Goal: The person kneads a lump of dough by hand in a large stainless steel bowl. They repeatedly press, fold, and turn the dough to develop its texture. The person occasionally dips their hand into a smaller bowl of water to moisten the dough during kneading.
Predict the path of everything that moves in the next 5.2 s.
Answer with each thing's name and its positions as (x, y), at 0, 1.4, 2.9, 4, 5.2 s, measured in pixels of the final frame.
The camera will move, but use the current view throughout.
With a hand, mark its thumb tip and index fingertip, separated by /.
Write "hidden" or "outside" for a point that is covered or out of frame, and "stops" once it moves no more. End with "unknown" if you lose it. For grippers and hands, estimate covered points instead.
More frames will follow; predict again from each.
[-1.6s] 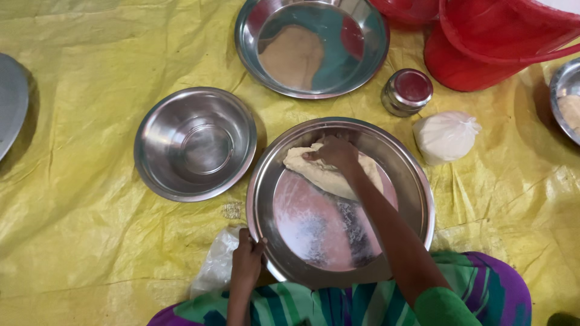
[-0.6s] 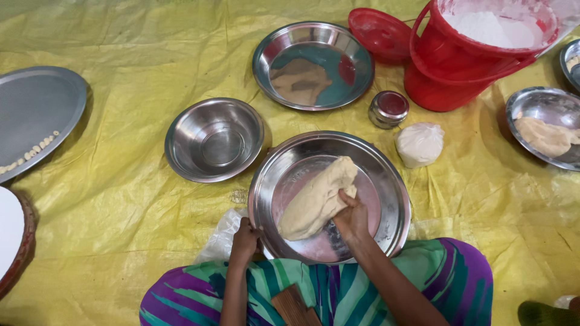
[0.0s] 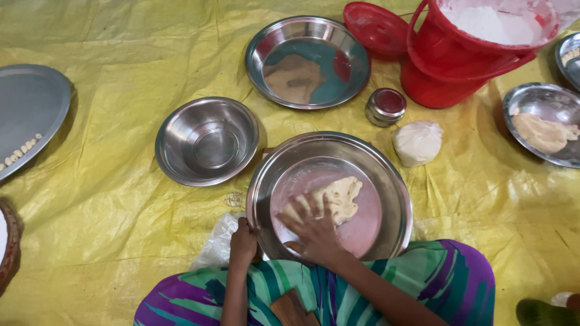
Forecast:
lump of pale dough: (324, 203) (321, 212) (364, 180) (298, 218) (319, 208)
right hand: (290, 245)/(284, 213) (313, 244)/(286, 224) (368, 184)/(389, 170) (332, 194)/(343, 177) (323, 209)/(331, 192)

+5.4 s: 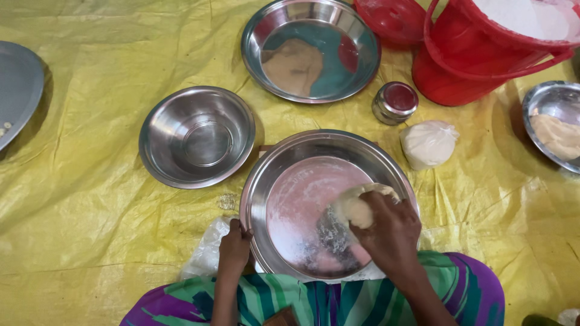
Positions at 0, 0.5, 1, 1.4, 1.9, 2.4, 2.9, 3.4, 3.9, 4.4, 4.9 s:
lump of pale dough: (360, 208) (333, 222) (319, 235) (310, 220) (304, 191) (308, 228) (313, 226) (312, 188) (310, 218) (300, 230) (302, 217)
left hand: (251, 230)/(242, 232) (248, 231)/(240, 227) (249, 227)/(239, 227) (255, 237)/(235, 217) (254, 237)/(238, 216) (254, 237)/(237, 218) (255, 238)/(240, 222) (255, 238)/(242, 224) (256, 239)/(240, 224) stops
right hand: (349, 224)/(359, 201) (274, 249)/(277, 245) (304, 274)/(289, 229) (306, 243)/(307, 192) (297, 177)/(297, 165) (298, 254)/(301, 235) (273, 251)/(261, 236) (266, 186)/(264, 162) (280, 253)/(271, 232) (321, 220)/(338, 195) (321, 189)/(330, 188)

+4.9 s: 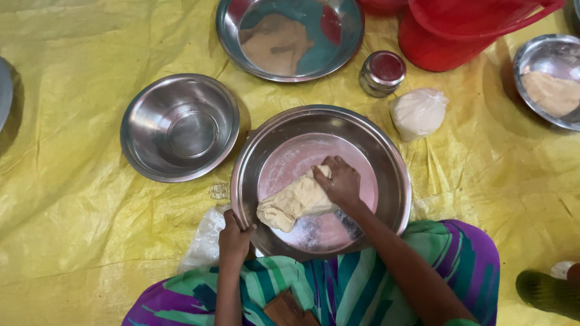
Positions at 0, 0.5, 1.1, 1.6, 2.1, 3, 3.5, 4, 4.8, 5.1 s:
lump of pale dough: (297, 198) (302, 195) (314, 191) (306, 173) (312, 204) (316, 195) (321, 197) (326, 184) (315, 195) (318, 195)
right hand: (314, 168)/(323, 167) (319, 163)/(325, 153) (284, 196)/(290, 187) (266, 155)/(282, 162) (300, 228)/(298, 208) (287, 228)/(276, 205) (317, 213)/(312, 189) (356, 173)/(353, 158) (346, 194)/(347, 177) (349, 224)/(358, 180)

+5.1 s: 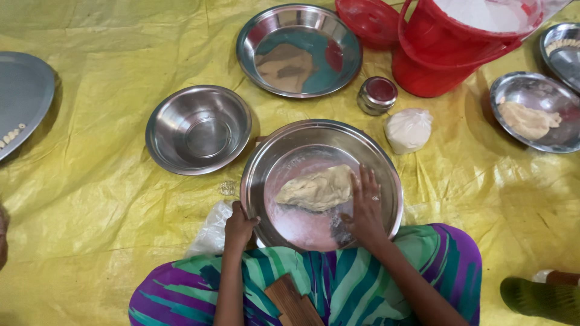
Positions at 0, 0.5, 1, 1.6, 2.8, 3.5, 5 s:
right hand: (342, 216)/(351, 174) (333, 193)/(324, 165) (328, 180)/(331, 163) (297, 210)/(291, 177) (277, 201)/(281, 178) (274, 211)/(271, 190) (303, 220)/(302, 188)

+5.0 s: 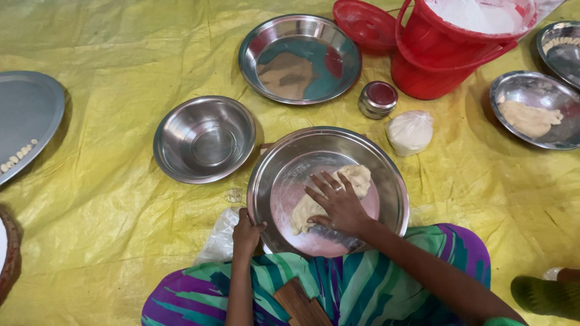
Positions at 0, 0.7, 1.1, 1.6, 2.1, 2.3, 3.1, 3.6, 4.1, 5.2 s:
lump of pale dough: (331, 197) (321, 178) (331, 192) (330, 182) (322, 187) (315, 185) (317, 188) (328, 217) stops
left hand: (266, 223)/(252, 215) (267, 224)/(254, 213) (268, 222)/(254, 213) (232, 207)/(243, 206) (262, 211)/(253, 208) (265, 211)/(252, 205) (261, 210)/(250, 205) (254, 209)/(249, 209) stops
right hand: (311, 221)/(309, 190) (292, 160)/(302, 166) (313, 201)/(313, 188) (266, 210)/(257, 198) (344, 164)/(345, 150) (332, 161)/(341, 156) (351, 201)/(350, 180) (386, 185)/(378, 194) (389, 183)/(381, 193) outside

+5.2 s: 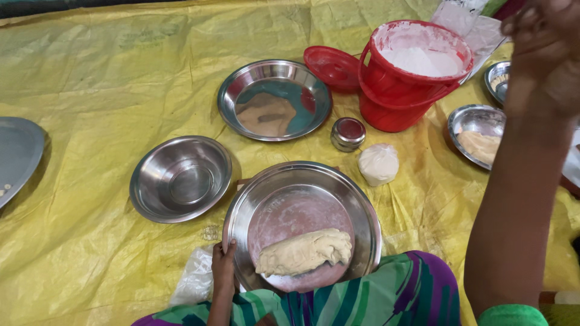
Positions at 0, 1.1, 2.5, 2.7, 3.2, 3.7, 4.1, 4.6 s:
lump of pale dough: (304, 252) (301, 229) (312, 211) (311, 206) (302, 230) (299, 217) (301, 229) (302, 220)
right hand: (508, 23)/(512, 5) (285, 226)/(296, 206) (258, 212)/(266, 204) (260, 204)/(267, 205) (306, 230)/(309, 216) (310, 189)/(316, 197) (312, 239)/(321, 214) (277, 205)/(289, 207)

